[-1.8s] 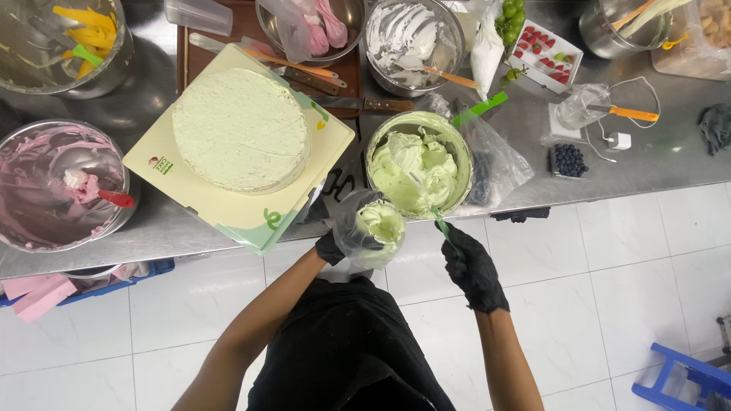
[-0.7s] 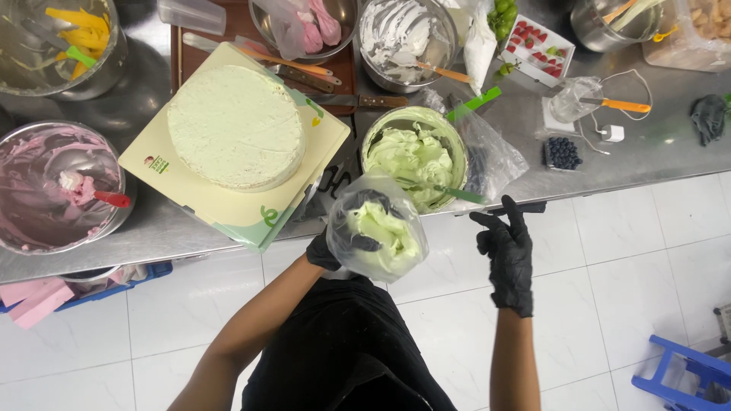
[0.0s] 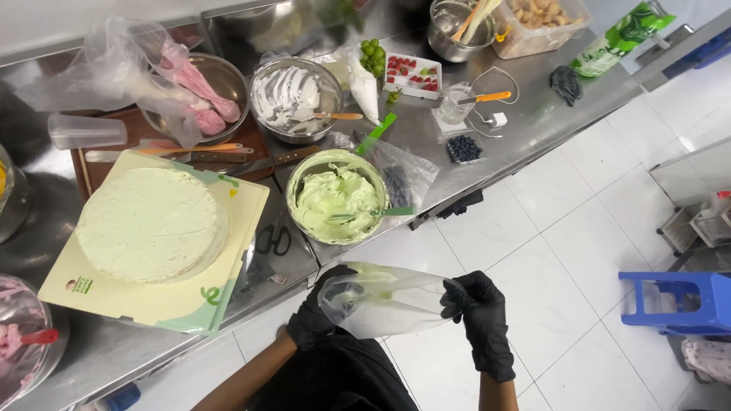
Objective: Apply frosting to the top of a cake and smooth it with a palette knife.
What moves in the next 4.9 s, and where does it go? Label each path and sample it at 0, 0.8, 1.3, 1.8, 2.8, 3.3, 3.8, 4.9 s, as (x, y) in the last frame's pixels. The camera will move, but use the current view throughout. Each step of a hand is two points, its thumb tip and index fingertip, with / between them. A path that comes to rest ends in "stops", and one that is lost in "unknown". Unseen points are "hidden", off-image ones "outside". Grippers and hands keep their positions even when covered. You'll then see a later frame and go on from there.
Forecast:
clear piping bag of green frosting: (383, 300) (396, 286) (382, 298) (386, 308) (318, 259) (352, 308) (359, 323) (215, 358)
left hand: (357, 307)/(354, 279) (360, 272)/(368, 264) (348, 281)/(363, 280) (363, 312)/(372, 292) (290, 224)/(297, 220) (350, 271)/(360, 253) (352, 309)/(367, 285) (118, 391)/(147, 377)
right hand: (447, 283)/(450, 289) (473, 304)/(475, 271) (416, 297)/(416, 284) (407, 294)/(404, 283) (383, 314)/(385, 276) (374, 339)/(378, 315) (343, 318)/(333, 294) (305, 271)/(299, 265)

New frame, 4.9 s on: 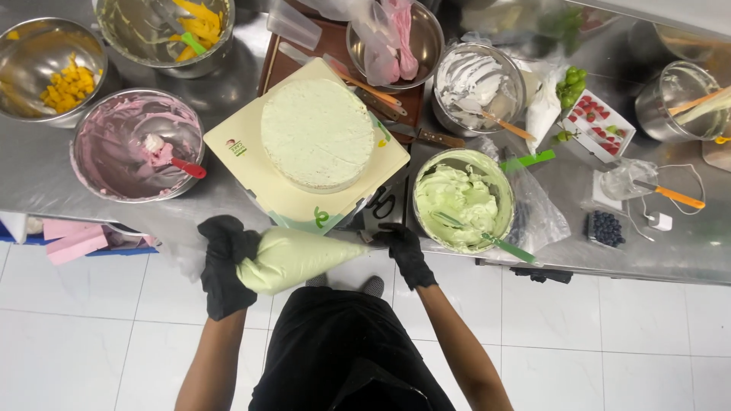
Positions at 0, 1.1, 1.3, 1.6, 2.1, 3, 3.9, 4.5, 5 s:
clear piping bag of green frosting: (290, 258) (315, 242) (323, 249) (323, 251) (326, 252) (402, 266) (442, 275) (437, 277) (434, 267)
black-handled scissors: (379, 203) (396, 271) (395, 272) (395, 272) (397, 272) (387, 209) stops
round pale green cake on a square board: (318, 134) (318, 134) (318, 134) (318, 134) (318, 134) (318, 134) (318, 134) (299, 142) (319, 149)
left hand: (216, 229)/(238, 234) (253, 212)/(275, 208) (267, 216)/(289, 215) (268, 214)/(293, 217) (272, 216)/(295, 219) (401, 275)/(388, 233) (304, 260)/(312, 266) (238, 219)/(247, 223) (228, 192)/(239, 196)
right hand: (382, 235)/(379, 226) (395, 298)/(392, 287) (394, 291)/(386, 280) (394, 291)/(388, 282) (395, 287)/(386, 284) (398, 277)/(394, 252) (487, 265)/(465, 259) (482, 266)/(461, 269) (483, 251)/(464, 248)

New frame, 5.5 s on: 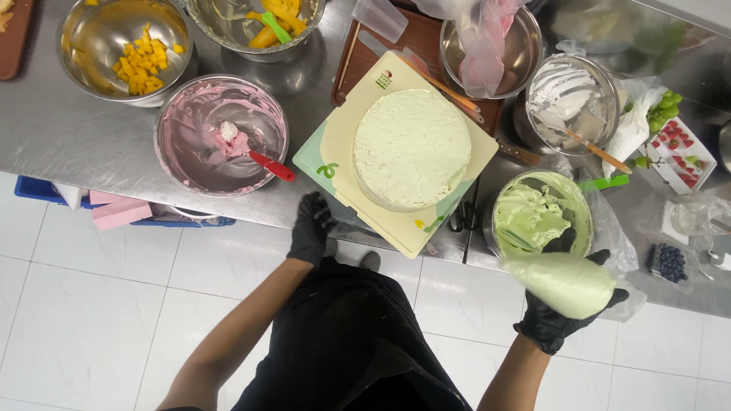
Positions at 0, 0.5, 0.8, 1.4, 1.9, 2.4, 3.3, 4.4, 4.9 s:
clear piping bag of green frosting: (565, 284) (500, 243) (480, 236) (483, 229) (482, 226) (488, 230) (491, 233) (551, 247) (531, 245)
round pale green cake on a square board: (411, 148) (409, 148) (406, 149) (399, 144) (398, 142) (401, 143) (405, 148) stops
steel bowl of pink frosting: (222, 136) (222, 136) (222, 136) (222, 136) (222, 136) (222, 136) (213, 132) (214, 158) (12, 167)
left hand: (305, 197)/(318, 192) (307, 201)/(335, 203) (307, 202)/(336, 200) (289, 193)/(328, 193) (288, 191)/(321, 183) (298, 195)/(330, 194) (240, 189)/(253, 175) (211, 218)/(200, 210) (99, 208)/(70, 217)
right hand: (611, 284)/(582, 253) (541, 237)/(545, 225) (526, 231)/(522, 218) (536, 226)/(536, 213) (517, 219)/(531, 217) (531, 225)/(541, 215) (556, 229)/(557, 217) (604, 250)/(586, 247) unknown

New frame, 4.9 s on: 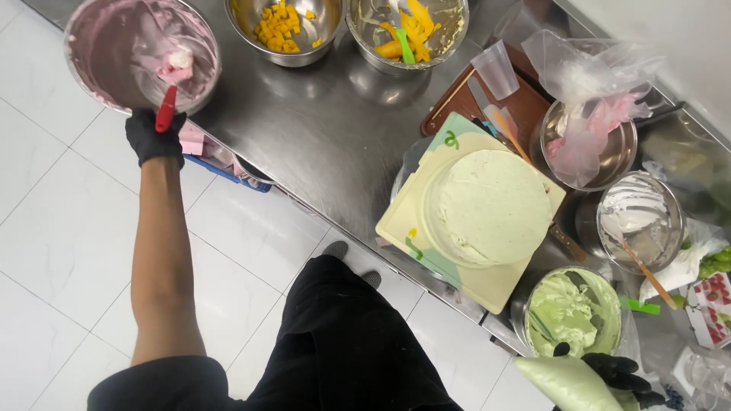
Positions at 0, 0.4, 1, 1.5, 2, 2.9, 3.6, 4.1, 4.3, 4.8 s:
clear piping bag of green frosting: (549, 346) (535, 337) (508, 320) (493, 288) (498, 292) (502, 294) (525, 300) (476, 315) (476, 317) (494, 290)
round pale green cake on a square board: (489, 208) (489, 208) (463, 178) (467, 180) (469, 178) (465, 181) (470, 176) (472, 175) (472, 175) (462, 177)
steel bowl of pink frosting: (143, 55) (147, 13) (182, 11) stops
left hand: (184, 120)/(157, 117) (178, 70)/(176, 63) (363, 184)/(382, 188) (398, 235)/(400, 210) (351, 185)/(378, 190) (333, 157)/(370, 168) (352, 177)/(371, 185) (454, 327)/(467, 313) (458, 325)/(468, 323) (379, 243)/(388, 245)

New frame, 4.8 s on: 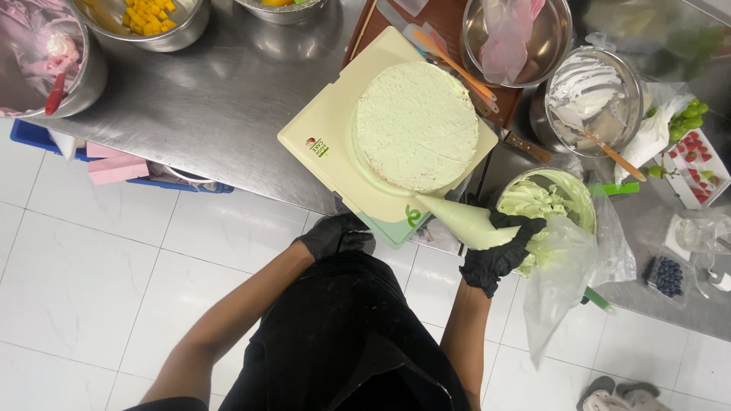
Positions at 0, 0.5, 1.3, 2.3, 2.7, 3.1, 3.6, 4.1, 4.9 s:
clear piping bag of green frosting: (477, 227) (489, 228) (494, 229) (507, 235) (512, 243) (487, 222) (499, 221) (504, 215) (502, 213)
left hand: (355, 221)/(366, 220) (276, 159)/(317, 153) (311, 171)/(341, 174) (284, 156)/(324, 155) (373, 221)/(368, 189) (389, 221)/(387, 192) (288, 163)/(327, 157) (281, 154)/(323, 148) (298, 160)/(334, 172)
right hand: (534, 226)/(519, 216) (554, 226)/(551, 222) (538, 219)/(563, 219) (583, 238)/(565, 221) (557, 242)/(560, 225) (544, 214)/(527, 215) (563, 217)/(554, 211) (574, 209)/(558, 209) (580, 208)/(556, 205)

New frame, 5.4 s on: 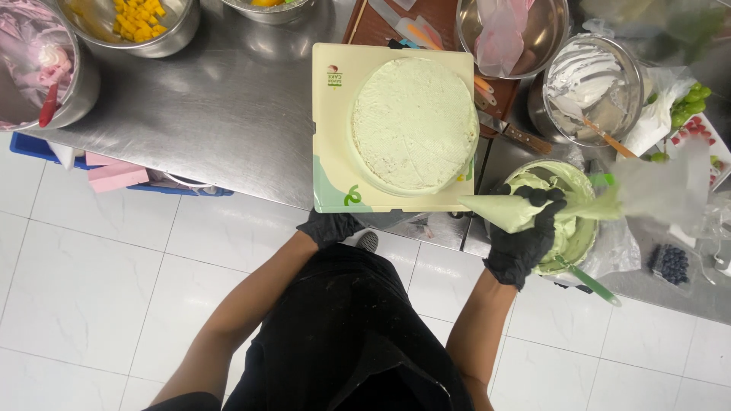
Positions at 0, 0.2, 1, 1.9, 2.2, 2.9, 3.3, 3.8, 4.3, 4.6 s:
clear piping bag of green frosting: (512, 211) (497, 203) (508, 195) (508, 187) (555, 221) (542, 189) (545, 181) (553, 162) (578, 154) (557, 152)
left hand: (371, 212)/(366, 182) (375, 215)/(372, 194) (307, 177)/(347, 182) (305, 172)/(340, 176) (291, 158)/(326, 161) (311, 168)/(340, 169) (301, 172)/(334, 169) (287, 167)/(324, 164) (298, 166)/(329, 168) (292, 164)/(324, 166)
right hand: (560, 204)/(556, 194) (546, 192)/(556, 179) (575, 183)/(565, 177) (578, 165)/(552, 174) (619, 204)/(595, 188) (545, 188)/(504, 180) (555, 168)/(546, 152) (552, 157)/(558, 136) (587, 139)/(583, 138) (547, 134)/(541, 125)

